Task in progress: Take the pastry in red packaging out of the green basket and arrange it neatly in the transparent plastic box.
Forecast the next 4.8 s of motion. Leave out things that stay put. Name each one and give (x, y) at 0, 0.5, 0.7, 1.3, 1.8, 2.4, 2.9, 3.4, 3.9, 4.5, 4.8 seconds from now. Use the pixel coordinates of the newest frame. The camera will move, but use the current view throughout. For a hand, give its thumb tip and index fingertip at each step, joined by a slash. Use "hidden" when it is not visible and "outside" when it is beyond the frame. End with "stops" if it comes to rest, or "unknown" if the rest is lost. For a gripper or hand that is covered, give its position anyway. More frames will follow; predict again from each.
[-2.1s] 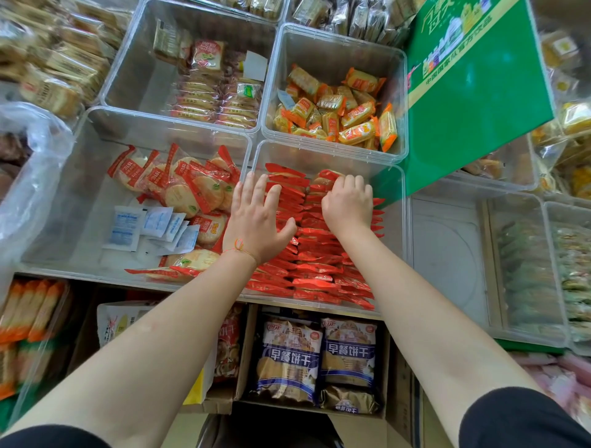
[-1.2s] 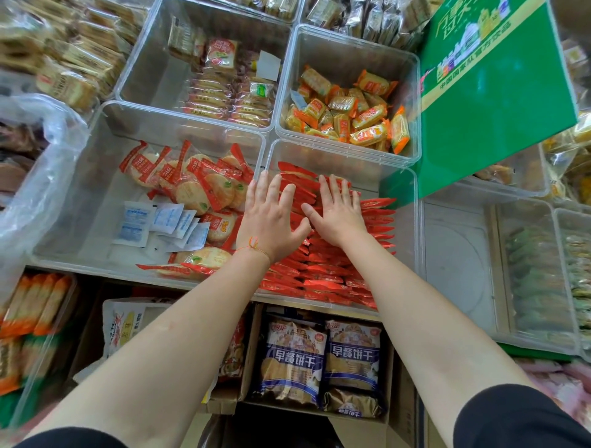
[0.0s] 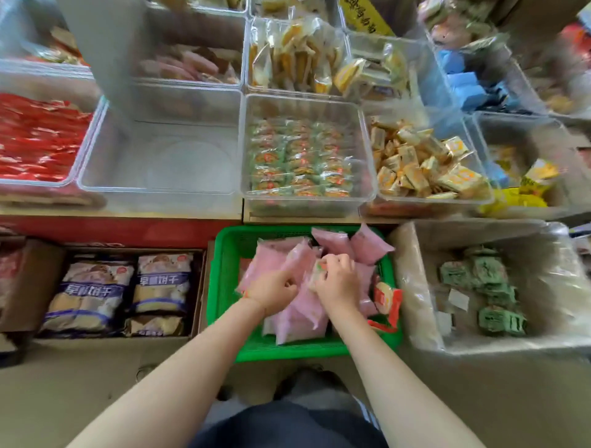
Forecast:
round pastry in red wrapper: (386, 297) (384, 283) (383, 274) (342, 295) (305, 301) (51, 359) outside outside outside outside outside
round pastry in red wrapper: (380, 325) (380, 325) (380, 325) (366, 324) (363, 293) (66, 358) (19, 234) (13, 163) (12, 113) (48, 90) (60, 100)
left hand: (293, 287)/(295, 290) (349, 300)/(349, 307) (375, 283)/(367, 279) (344, 305)/(335, 295) (308, 313)/(306, 307) (41, 349)/(69, 345) outside/(16, 250) outside outside outside outside
right hand: (324, 274)/(325, 263) (393, 280)/(395, 281) (402, 273)/(400, 276) (367, 322)/(363, 308) (368, 285)/(367, 272) (61, 365)/(101, 298) (58, 237)/(52, 230) (44, 169)/(50, 163) (39, 128)/(47, 117) (76, 92)/(76, 93) (82, 104)/(86, 105)

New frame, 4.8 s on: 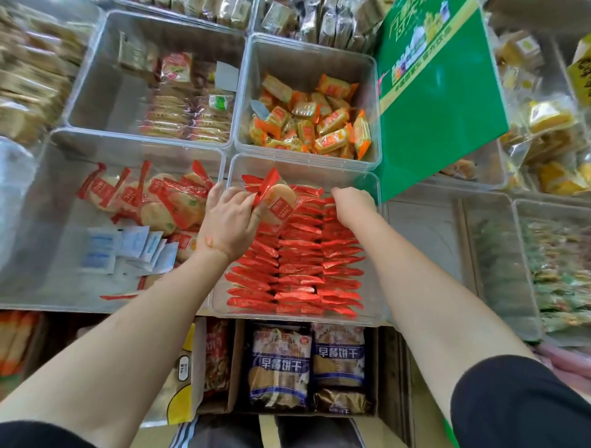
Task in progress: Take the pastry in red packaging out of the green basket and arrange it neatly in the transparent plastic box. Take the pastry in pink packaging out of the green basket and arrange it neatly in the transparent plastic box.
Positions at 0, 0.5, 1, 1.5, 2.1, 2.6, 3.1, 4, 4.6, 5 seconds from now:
round pastry in red wrapper: (276, 203) (261, 198) (343, 180) (329, 188) (344, 193) (341, 197) (341, 197) (341, 197) hidden hidden
round pastry in red wrapper: (331, 200) (346, 198) hidden hidden hidden hidden hidden hidden hidden hidden
left hand: (261, 202)/(255, 205) (260, 204)/(257, 198) (264, 215)/(254, 182) (264, 217)/(254, 185) (263, 218)/(256, 188) (262, 218)/(254, 190) (262, 219)/(254, 190) (296, 233)/(287, 224) (496, 421)/(494, 425) (511, 442)/(505, 442)
right hand: (346, 202)/(338, 196) (272, 197)/(259, 185) (367, 185)/(360, 181) (343, 197)/(345, 194) (319, 209)/(340, 188) (315, 209)/(328, 192) (312, 209)/(330, 190) (352, 280)/(341, 280) (536, 397)/(527, 377) (519, 422)/(517, 396)

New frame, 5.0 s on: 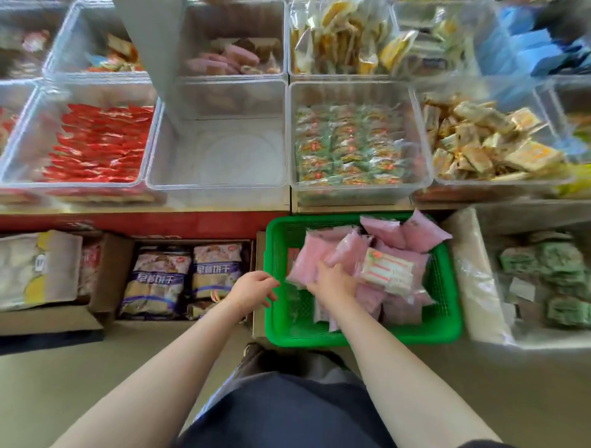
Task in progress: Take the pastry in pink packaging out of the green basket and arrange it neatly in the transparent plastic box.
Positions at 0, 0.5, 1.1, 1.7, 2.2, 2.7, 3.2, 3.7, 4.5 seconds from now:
pastry in pink wrapper: (349, 252) (321, 235) (269, 265) (261, 266) (226, 249) (184, 215) (180, 192) (195, 126) (216, 190)
pastry in pink wrapper: (310, 260) (310, 260) (317, 257) (320, 245) (244, 227) (223, 216) (216, 188) (254, 146) (226, 162)
left hand: (273, 282)/(276, 287) (286, 264)/(299, 277) (274, 265)/(276, 258) (261, 260)/(256, 258) (223, 221)/(240, 227) (161, 190)/(177, 190) (173, 204)/(186, 180) (185, 132)/(188, 124) (203, 179)/(203, 190)
right hand: (313, 280)/(323, 263) (325, 231)/(329, 234) (318, 263)/(343, 252) (323, 243)/(330, 250) (227, 243)/(246, 216) (205, 201)/(221, 208) (195, 175)/(212, 180) (245, 141)/(249, 139) (239, 155)/(240, 158)

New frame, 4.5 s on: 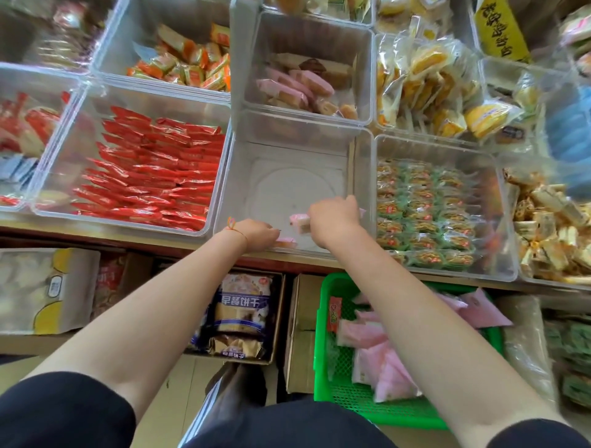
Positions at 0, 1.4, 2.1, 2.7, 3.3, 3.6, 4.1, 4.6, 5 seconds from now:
pastry in pink wrapper: (280, 242) (264, 238) stops
pastry in pink wrapper: (305, 222) (316, 240) stops
pastry in pink wrapper: (360, 333) (360, 333) (360, 333) (361, 328) (354, 316) (360, 326) (369, 322) (338, 267) (284, 174)
pastry in pink wrapper: (453, 353) (453, 353) (453, 353) (453, 353) (453, 353) (433, 338) (428, 332) (399, 303) (357, 241)
left hand: (270, 230)/(265, 240) (328, 275)/(322, 290) (344, 339)/(342, 345) (358, 339)/(359, 344) (380, 334)/(378, 325) (388, 335)/(382, 327) (394, 316)/(395, 322) (359, 260)/(352, 258) (286, 183)/(278, 180)
right hand: (324, 219)/(322, 221) (365, 284)/(354, 291) (392, 338)/(385, 319) (391, 325)/(390, 326) (426, 320)/(422, 312) (423, 361)/(444, 319) (423, 338)/(434, 292) (408, 303)/(386, 296) (368, 233)/(360, 227)

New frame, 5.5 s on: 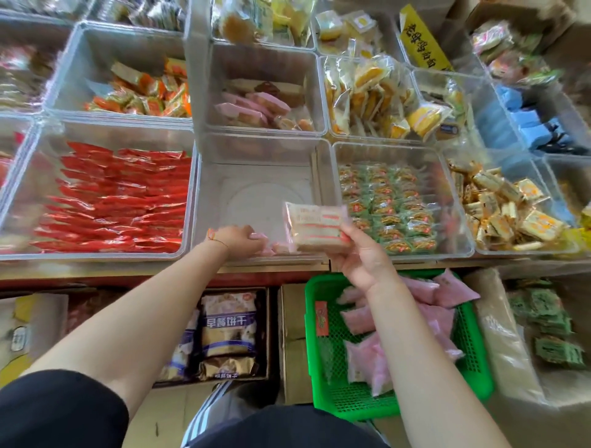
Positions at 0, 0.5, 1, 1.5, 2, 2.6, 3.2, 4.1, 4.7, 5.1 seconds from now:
pastry in pink wrapper: (259, 242) (259, 243) (260, 242) (262, 245) (265, 248) (231, 240) stops
pastry in pink wrapper: (317, 228) (314, 188) (301, 198) (282, 237) (285, 236) (299, 234) stops
pastry in pink wrapper: (395, 348) (395, 348) (395, 348) (395, 348) (395, 348) (395, 348) (404, 340) (409, 333) (369, 323) (374, 321)
pastry in pink wrapper: (420, 289) (420, 289) (420, 289) (420, 289) (420, 289) (420, 289) (420, 289) (420, 289) (412, 287) (405, 301)
left hand: (261, 238)/(251, 240) (258, 235)/(246, 247) (255, 237)/(248, 239) (255, 236)/(247, 237) (251, 235)/(245, 232) (334, 319)/(332, 322) (363, 340)/(361, 345) (438, 328)/(427, 324) (394, 327)/(384, 319) (396, 306)/(395, 314)
right hand: (338, 223)/(328, 221) (327, 213)/(314, 201) (299, 193)/(302, 183) (276, 237)/(274, 240) (286, 229)/(284, 234) (381, 337)/(379, 325) (412, 360)/(392, 325) (427, 312)/(414, 299) (432, 281)/(427, 286) (430, 321)/(427, 284)

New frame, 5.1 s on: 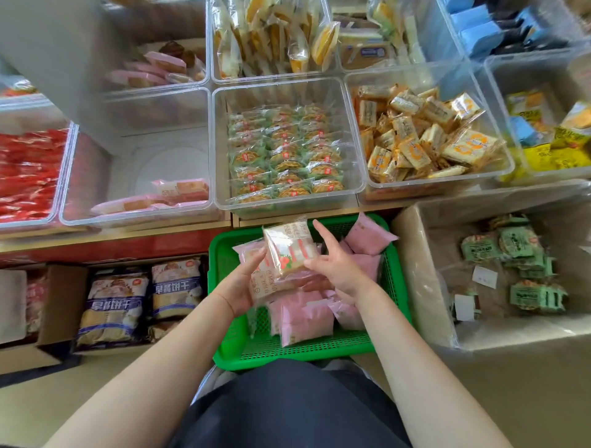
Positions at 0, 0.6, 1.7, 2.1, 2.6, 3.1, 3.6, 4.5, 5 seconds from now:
pastry in pink wrapper: (265, 271) (243, 260) (155, 192) (161, 191) (159, 193) (130, 190) stops
pastry in pink wrapper: (291, 248) (287, 256) (153, 141) (180, 188) (172, 191) (178, 182) stops
pastry in pink wrapper: (291, 306) (291, 306) (291, 306) (291, 306) (291, 306) (291, 306) (291, 306) (269, 253) (261, 263)
pastry in pink wrapper: (307, 322) (307, 322) (307, 322) (307, 322) (307, 322) (307, 322) (307, 322) (276, 289) (286, 268)
left hand: (269, 252)/(282, 262) (252, 239)/(259, 246) (146, 193)/(147, 188) (150, 192)/(153, 178) (150, 195)/(156, 183) (127, 175)/(125, 194) (245, 267)/(248, 274) (236, 234)/(272, 250) (257, 243)/(274, 254)
right hand: (303, 264)/(309, 227) (280, 258)/(277, 250) (144, 146)/(135, 132) (149, 184)/(176, 190) (156, 187)/(169, 192) (166, 181)/(152, 186) (282, 335)/(294, 295) (280, 261)/(273, 256) (283, 232)/(255, 249)

